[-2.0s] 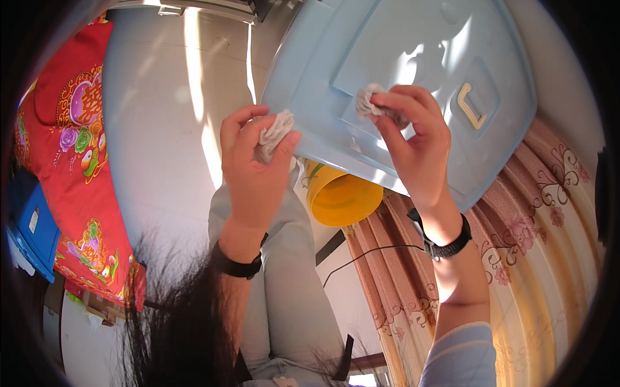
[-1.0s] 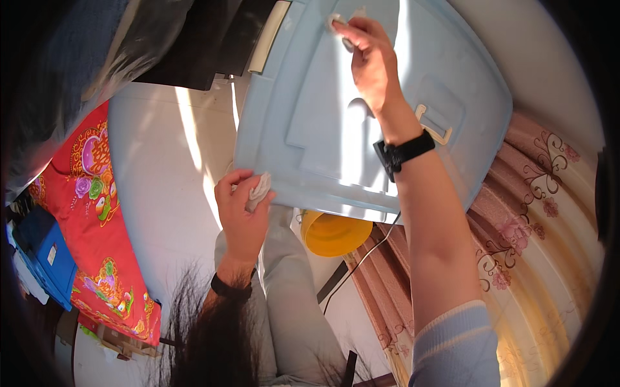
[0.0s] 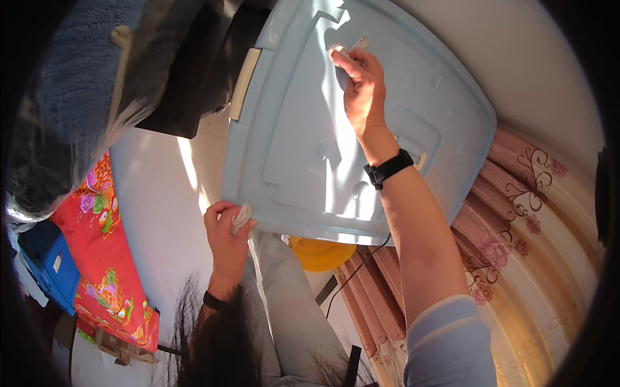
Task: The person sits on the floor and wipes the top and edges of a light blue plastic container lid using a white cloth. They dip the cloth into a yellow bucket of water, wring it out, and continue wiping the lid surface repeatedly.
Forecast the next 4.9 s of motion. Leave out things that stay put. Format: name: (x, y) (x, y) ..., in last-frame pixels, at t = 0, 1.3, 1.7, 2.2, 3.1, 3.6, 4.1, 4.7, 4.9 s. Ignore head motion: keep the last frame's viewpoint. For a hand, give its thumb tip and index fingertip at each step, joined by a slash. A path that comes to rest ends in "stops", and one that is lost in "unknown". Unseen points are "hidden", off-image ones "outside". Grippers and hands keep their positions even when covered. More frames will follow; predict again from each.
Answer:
crumpled white wipe: (341, 58) (377, 111) (285, 189) (260, 184) (247, 181) (333, 2) (373, 16) outside outside
crumpled white wipe: (241, 218) (233, 215) (234, 214) (235, 212) (230, 202) (241, 193) stops
left hand: (251, 223)/(240, 210) (243, 222)/(234, 208) (244, 221)/(236, 206) (245, 220)/(238, 204) (241, 206)/(232, 192) (249, 196)/(243, 186) stops
right hand: (347, 73)/(334, 57) (377, 138)/(375, 119) (292, 207)/(288, 191) (256, 207)/(253, 190) (253, 194)/(250, 178) (340, 13)/(330, 5) (378, 25)/(377, 13) (312, 5)/(310, 1) (286, 48)/(284, 51)

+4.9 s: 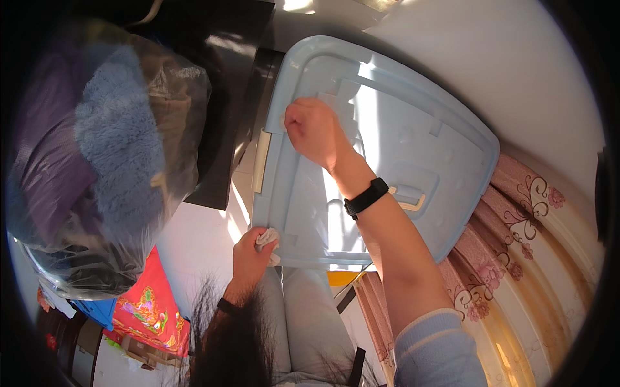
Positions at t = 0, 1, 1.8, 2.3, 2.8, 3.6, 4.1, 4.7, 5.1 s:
crumpled white wipe: (314, 64) (327, 73) (364, 191) (312, 223) (257, 209) (255, 208) (252, 208) (258, 207) (262, 207)
crumpled white wipe: (267, 239) (269, 239) (298, 221) (343, 199) (458, 119) (459, 126) (458, 129) (477, 127) (405, 83)
left hand: (274, 242)/(266, 235) (275, 240)/(268, 233) (289, 223)/(293, 202) (291, 190)/(325, 186) (276, 200)/(273, 192) (274, 206)/(265, 197) (272, 205)/(263, 200) (275, 205)/(266, 197) (279, 205)/(270, 197)
right hand: (292, 122)/(292, 126) (336, 81)/(325, 71) (382, 184)/(358, 168) (358, 205)/(361, 176) (453, 123)/(461, 120) (465, 125)/(466, 123) (459, 131)/(459, 127) (480, 125)/(482, 121) (395, 89)/(399, 85)

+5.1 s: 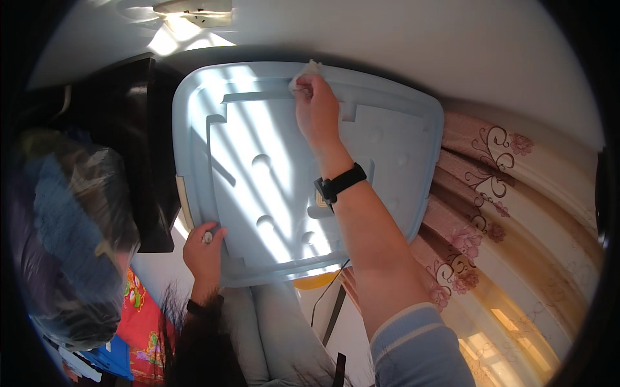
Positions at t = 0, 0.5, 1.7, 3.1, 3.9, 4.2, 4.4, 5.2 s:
crumpled white wipe: (207, 238) (210, 238) (219, 235) stops
crumpled white wipe: (304, 77) (353, 101) (228, 102) (227, 111) (239, 83) (220, 123) (217, 115) (209, 121)
left hand: (222, 232)/(213, 227) (224, 232)/(214, 226) (230, 231)/(220, 225) stops
right hand: (294, 88)/(299, 82) (362, 107)/(358, 92) (230, 109)/(224, 94) (234, 109)/(225, 103) (234, 73)/(230, 63) (234, 124)/(221, 121) (218, 108)/(222, 103) (212, 115)/(210, 109)

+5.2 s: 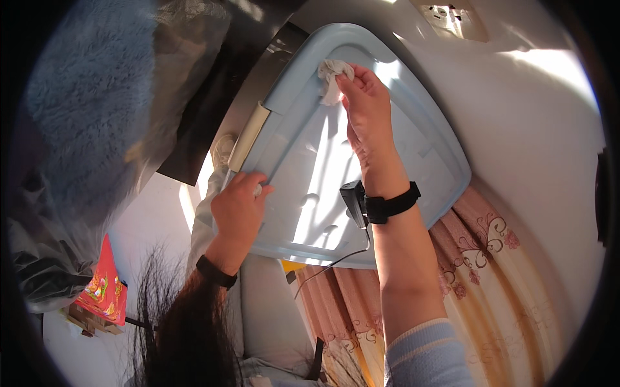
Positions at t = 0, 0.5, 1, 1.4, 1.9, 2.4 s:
crumpled white wipe: (258, 191) (256, 187) (228, 228) (179, 240) (209, 235) (261, 192)
crumpled white wipe: (333, 77) (286, 121) (313, 90) (244, 236) (277, 146) (378, 86)
left hand: (268, 188)/(262, 181) (269, 187)/(261, 179) (243, 220)/(234, 212) (191, 225)/(185, 219) (221, 228)/(216, 220) (269, 192)/(270, 163)
right hand: (342, 75)/(341, 67) (290, 128)/(285, 118) (308, 113)/(300, 96) (250, 236)/(244, 230) (279, 182)/(270, 165) (381, 96)/(382, 82)

